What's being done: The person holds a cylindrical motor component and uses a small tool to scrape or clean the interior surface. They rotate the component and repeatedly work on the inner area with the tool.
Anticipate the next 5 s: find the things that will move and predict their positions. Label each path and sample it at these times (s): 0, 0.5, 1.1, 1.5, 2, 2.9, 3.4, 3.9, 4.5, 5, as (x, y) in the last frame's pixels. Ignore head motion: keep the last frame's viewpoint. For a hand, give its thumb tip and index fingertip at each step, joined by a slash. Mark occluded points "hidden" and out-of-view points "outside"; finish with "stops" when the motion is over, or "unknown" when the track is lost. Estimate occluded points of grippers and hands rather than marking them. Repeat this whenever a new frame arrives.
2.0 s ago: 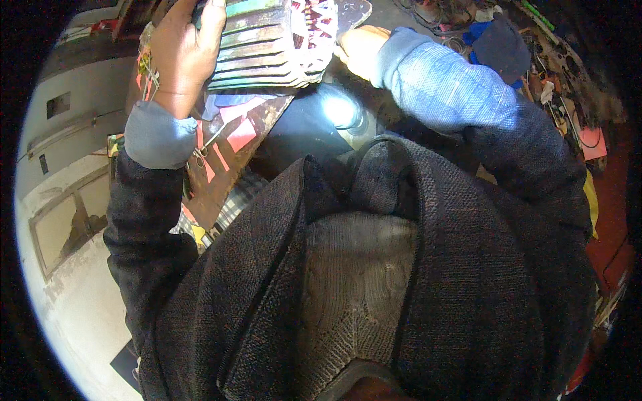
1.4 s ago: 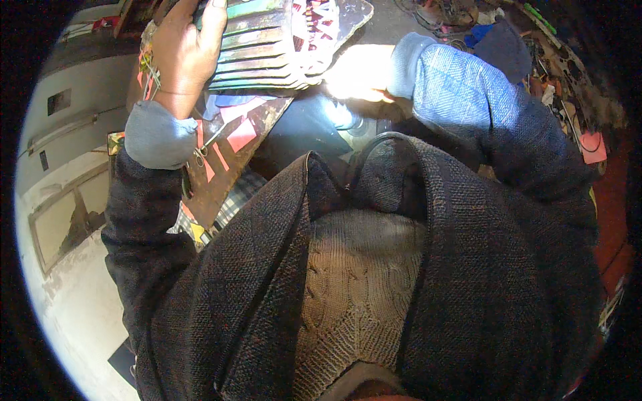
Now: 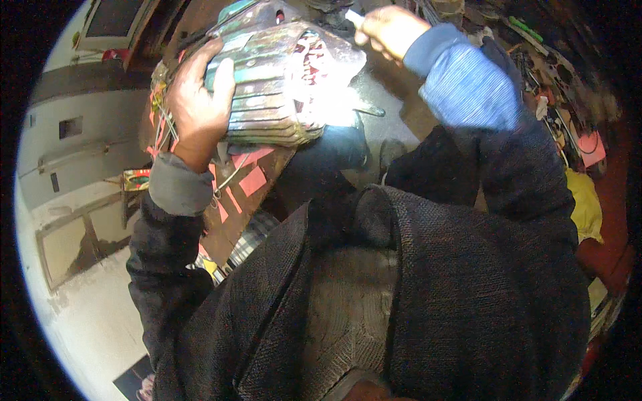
ribbed green motor stator housing: (273, 83) (271, 79) (268, 76) (267, 77) (261, 76) (269, 78) (273, 80) (276, 91) (275, 93) (266, 84)
small metal scraping blade: (355, 18) (346, 22) (336, 27) (323, 22) (299, 16) hidden hidden hidden hidden hidden
left hand: (228, 63)/(221, 44) (221, 67)/(218, 43) (220, 68)/(218, 44) (220, 68)/(218, 44) (222, 69)/(218, 47) (220, 64)/(220, 42) (219, 62)/(219, 43) (217, 56)/(214, 41) (215, 56)/(210, 43) (227, 61)/(220, 44)
right hand: (352, 33)/(357, 47) (324, 95)/(322, 94) (341, 35)/(349, 33) (317, 77)/(317, 67) (309, 59)/(307, 38) (369, 96)/(369, 89) (338, 55)/(340, 48) (336, 85)/(342, 83) (331, 102)/(338, 100) (318, 136)/(317, 125)

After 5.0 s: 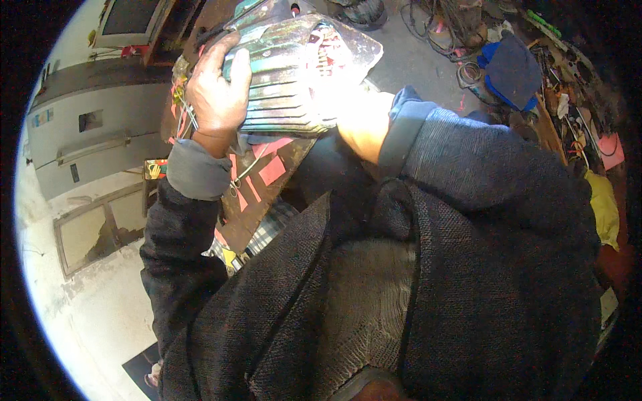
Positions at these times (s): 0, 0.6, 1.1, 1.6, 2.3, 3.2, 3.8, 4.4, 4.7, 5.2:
small metal scraping blade: hidden hidden hidden hidden hidden hidden (344, 10) (340, 18) (338, 21) (343, 15)
right hand: (336, 126)/(335, 115) outside/(385, 11) (347, 36)/(350, 26) (353, 77)/(360, 75) (346, 95)/(360, 95) (335, 114)/(331, 112) (347, 19)/(357, 30) (341, 79)/(343, 81) (343, 33)/(351, 33) outside

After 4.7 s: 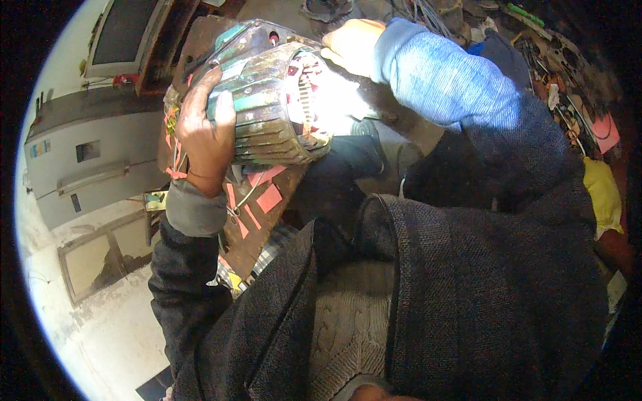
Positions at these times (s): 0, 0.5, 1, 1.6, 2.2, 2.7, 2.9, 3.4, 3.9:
ribbed green motor stator housing: (271, 101) (272, 100) (270, 101) (280, 114) (280, 112) (279, 110) (280, 109) (271, 107) (272, 103)
small metal scraping blade: (319, 43) (323, 36) (329, 29) hidden hidden hidden hidden hidden hidden
right hand: (325, 55)/(333, 54) (305, 10)/(315, 2) (344, 52)/(341, 40) (347, 105)/(350, 101) (349, 144)/(350, 138) (348, 87)/(355, 83) (338, 97)/(343, 92) (333, 154)/(332, 142) (343, 6)/(340, 28)

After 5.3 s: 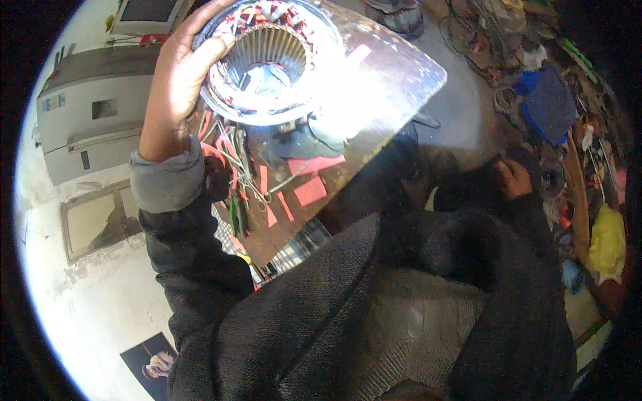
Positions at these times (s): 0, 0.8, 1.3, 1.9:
ribbed green motor stator housing: (269, 62) (246, 65) (236, 83) (273, 88)
small metal scraping blade: hidden (512, 163) (511, 169) (498, 116)
left hand: (232, 32)/outside (163, 43)/(201, 20) (141, 75)/(187, 39) (251, 69)/(242, 14)
right hand: (497, 164)/(495, 167) (509, 171)/(507, 171) (504, 177)/(506, 172) (499, 127)/(497, 127)

